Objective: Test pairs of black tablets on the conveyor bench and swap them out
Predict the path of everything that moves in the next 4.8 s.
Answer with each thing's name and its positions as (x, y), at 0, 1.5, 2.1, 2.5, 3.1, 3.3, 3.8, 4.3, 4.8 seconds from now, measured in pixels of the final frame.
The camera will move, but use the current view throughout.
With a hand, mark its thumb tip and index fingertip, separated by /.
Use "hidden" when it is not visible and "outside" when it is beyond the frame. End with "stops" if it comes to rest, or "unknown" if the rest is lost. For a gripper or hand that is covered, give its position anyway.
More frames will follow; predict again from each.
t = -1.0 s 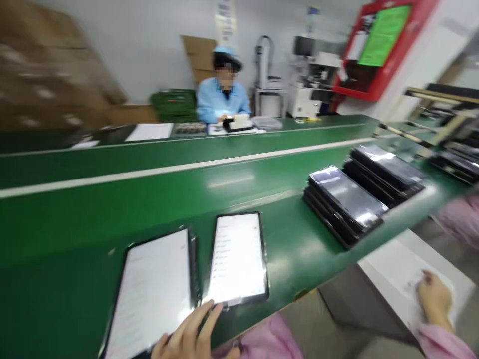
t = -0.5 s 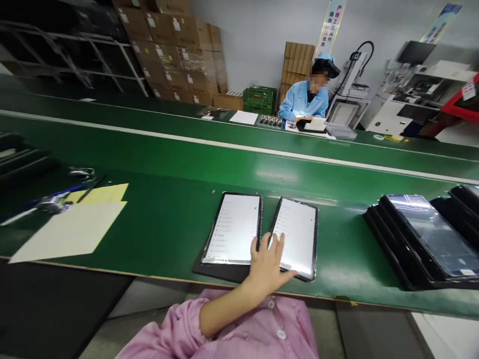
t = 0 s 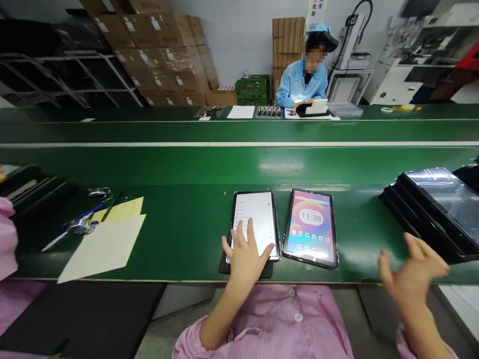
left hand: (266, 240)/(250, 220) (258, 264)/(248, 232) (226, 186)/(228, 189) (236, 202)/(229, 187) (235, 228)/(232, 192) (236, 225)/(232, 192) (237, 213)/(229, 188) (238, 216)/(232, 188) (238, 196)/(232, 181)

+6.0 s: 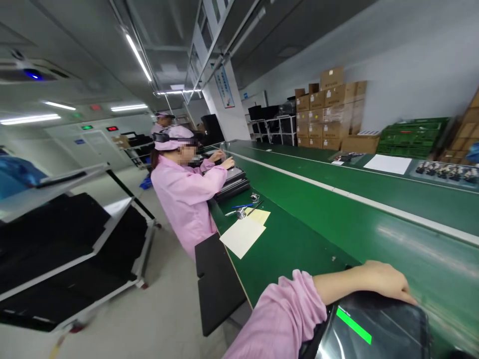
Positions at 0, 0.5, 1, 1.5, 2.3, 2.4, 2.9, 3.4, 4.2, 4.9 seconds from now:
black tablet: (374, 334) (359, 356) (360, 346) (363, 346) (355, 343) (357, 338) (360, 338) (362, 337) (365, 355) (368, 357)
left hand: (414, 309)/(398, 305) (401, 312)/(396, 299) (402, 302)/(399, 303) (424, 295)/(406, 303) (418, 345)/(441, 335) (417, 342)/(438, 332) unknown

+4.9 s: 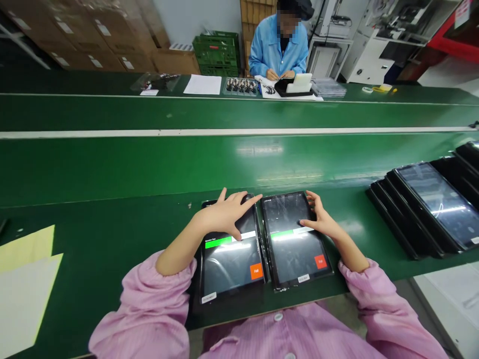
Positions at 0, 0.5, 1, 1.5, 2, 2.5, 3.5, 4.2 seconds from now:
left hand: (238, 238)/(260, 196) (248, 235)/(256, 210) (257, 213)/(257, 214) (256, 207)/(257, 210) (252, 261)/(259, 226) (254, 302)/(266, 284) (197, 275)/(202, 236) (197, 281)/(201, 251)
right hand: (299, 222)/(305, 193) (312, 214)/(310, 207) (310, 214)/(311, 211) (312, 214)/(309, 206) (314, 211)/(313, 201) (315, 208)/(314, 199) (290, 269)/(281, 247) (279, 312)/(271, 278)

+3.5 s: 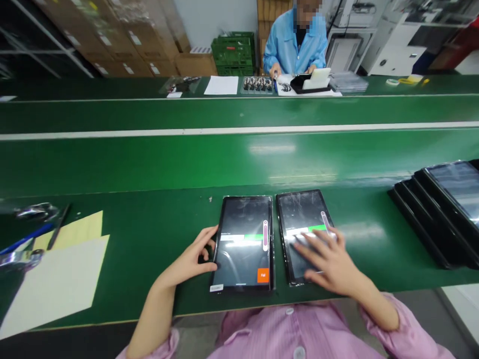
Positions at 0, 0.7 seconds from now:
left hand: (217, 262)/(221, 227) (217, 268)/(220, 241)
right hand: (305, 264)/(296, 242) (294, 304)/(286, 271)

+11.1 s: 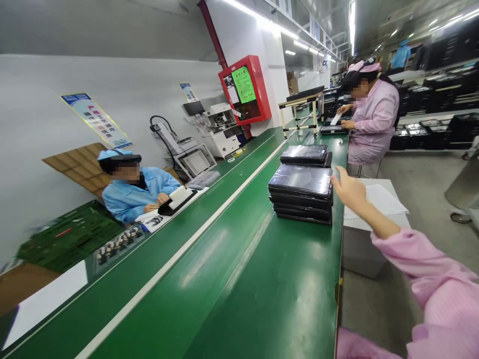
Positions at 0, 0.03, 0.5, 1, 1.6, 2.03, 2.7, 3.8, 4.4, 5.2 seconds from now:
black tablet: hidden hidden hidden outside outside outside (229, 347) (266, 327) (270, 322) (251, 352)
right hand: (329, 181)/(334, 179) (324, 189)/(325, 185) (302, 218)/(294, 215) (296, 214)/(293, 208) (189, 352)/(187, 323) (184, 301)/(178, 315) (276, 291)/(267, 302) (304, 288)/(297, 304) (307, 284)/(308, 308) outside/(271, 354)

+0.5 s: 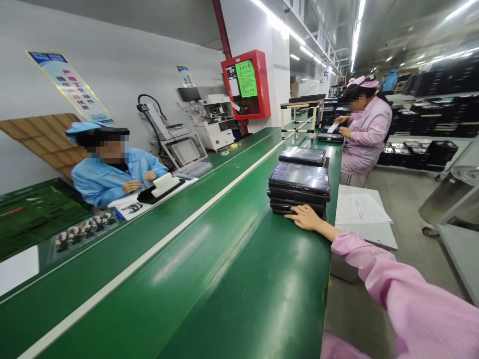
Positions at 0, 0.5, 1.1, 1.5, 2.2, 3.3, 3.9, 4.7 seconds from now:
black tablet: hidden outside outside outside (209, 349) (250, 327) (254, 323) (234, 355)
right hand: (294, 218)/(285, 215) (288, 215)/(285, 209) (161, 354)/(161, 323) (161, 298)/(151, 313) (264, 291)/(252, 302) (292, 289)/(283, 305) (296, 284)/(292, 309) outside/(255, 356)

